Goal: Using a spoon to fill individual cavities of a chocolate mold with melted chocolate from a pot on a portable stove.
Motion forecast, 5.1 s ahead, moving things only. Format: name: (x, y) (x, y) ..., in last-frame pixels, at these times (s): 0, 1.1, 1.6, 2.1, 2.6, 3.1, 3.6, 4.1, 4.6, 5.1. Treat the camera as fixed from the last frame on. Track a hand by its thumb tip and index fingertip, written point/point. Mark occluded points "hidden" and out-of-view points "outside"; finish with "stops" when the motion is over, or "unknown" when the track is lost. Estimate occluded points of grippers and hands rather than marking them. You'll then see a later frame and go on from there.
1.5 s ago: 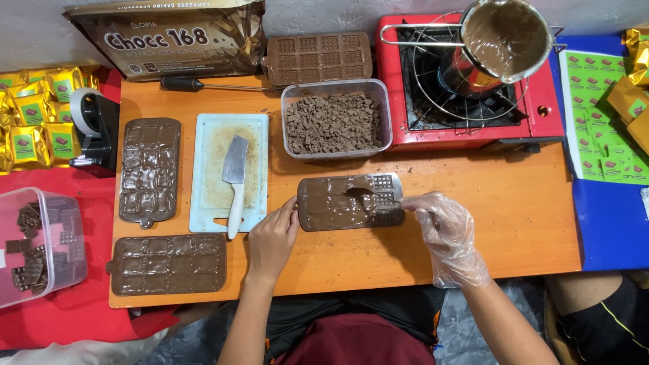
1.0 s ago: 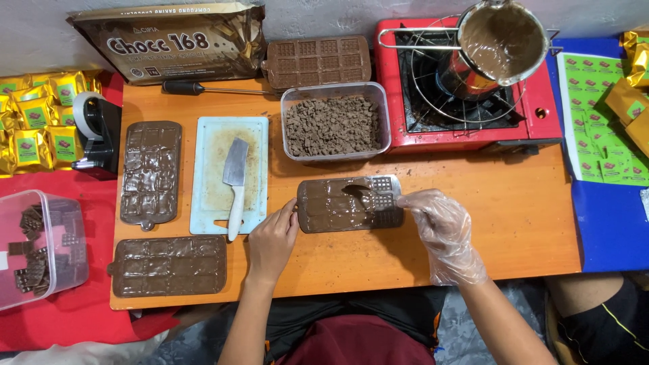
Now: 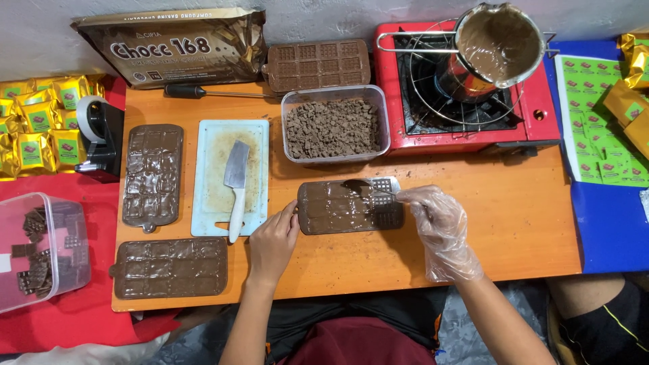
metal spoon: (379, 192) (407, 217) (398, 217) (396, 219) (396, 218) (404, 212) (397, 214) (392, 217) (401, 216) (402, 217)
right hand: (410, 199)/(400, 200) (447, 226)/(434, 229) (440, 226)/(426, 230) (436, 233)/(424, 234) (435, 230)/(423, 231) (447, 228)/(432, 228) (438, 228)/(426, 228) (431, 228)/(417, 228) (444, 229)/(431, 230) (440, 229)/(430, 230)

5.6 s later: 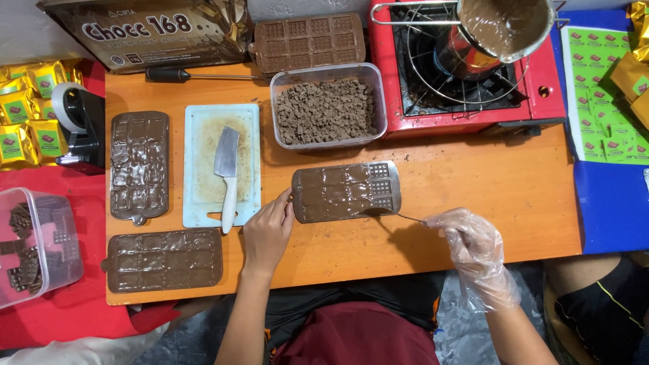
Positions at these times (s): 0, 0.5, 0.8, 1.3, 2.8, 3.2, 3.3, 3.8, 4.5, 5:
metal spoon: (400, 215) (395, 216) (387, 216) (380, 216) (378, 217) (379, 210) (380, 208) (380, 215) stops
right hand: (443, 227)/(428, 226) (438, 225)/(425, 226) (428, 223)/(414, 225) (420, 224)/(405, 224) (416, 231)/(405, 228) (418, 225)/(406, 222) (422, 222)/(410, 222) (418, 227)/(407, 228) stops

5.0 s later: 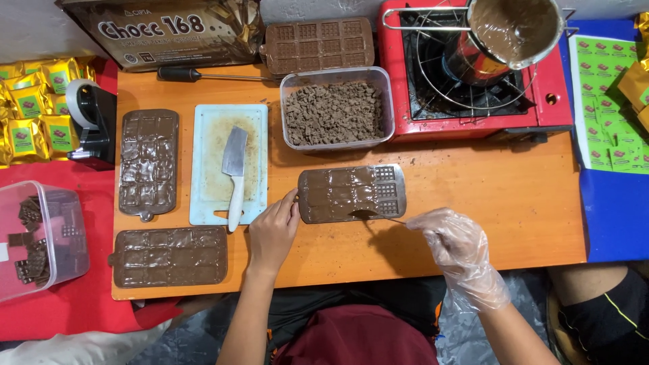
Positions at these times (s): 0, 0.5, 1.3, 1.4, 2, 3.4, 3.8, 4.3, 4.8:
metal spoon: (386, 218) (386, 218) (403, 205) (404, 204) (390, 205) (413, 174) (413, 183) stops
right hand: (425, 230)/(413, 228) (427, 231)/(414, 229) (447, 216)/(434, 218) (448, 215)/(436, 218) (427, 214)/(416, 216) (449, 181)/(435, 183) (449, 184)/(435, 188) (450, 182)/(436, 186) (451, 189)/(435, 193)

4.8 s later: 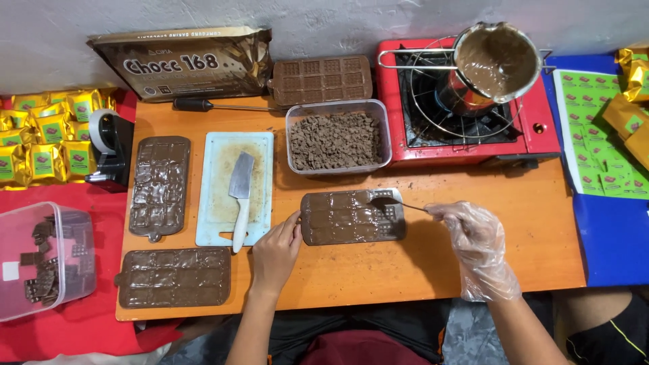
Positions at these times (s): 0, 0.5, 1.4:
metal spoon: (405, 205) (410, 207) (438, 189)
right hand: (444, 210)/(429, 213) (445, 214)/(431, 214) (483, 178)/(473, 182)

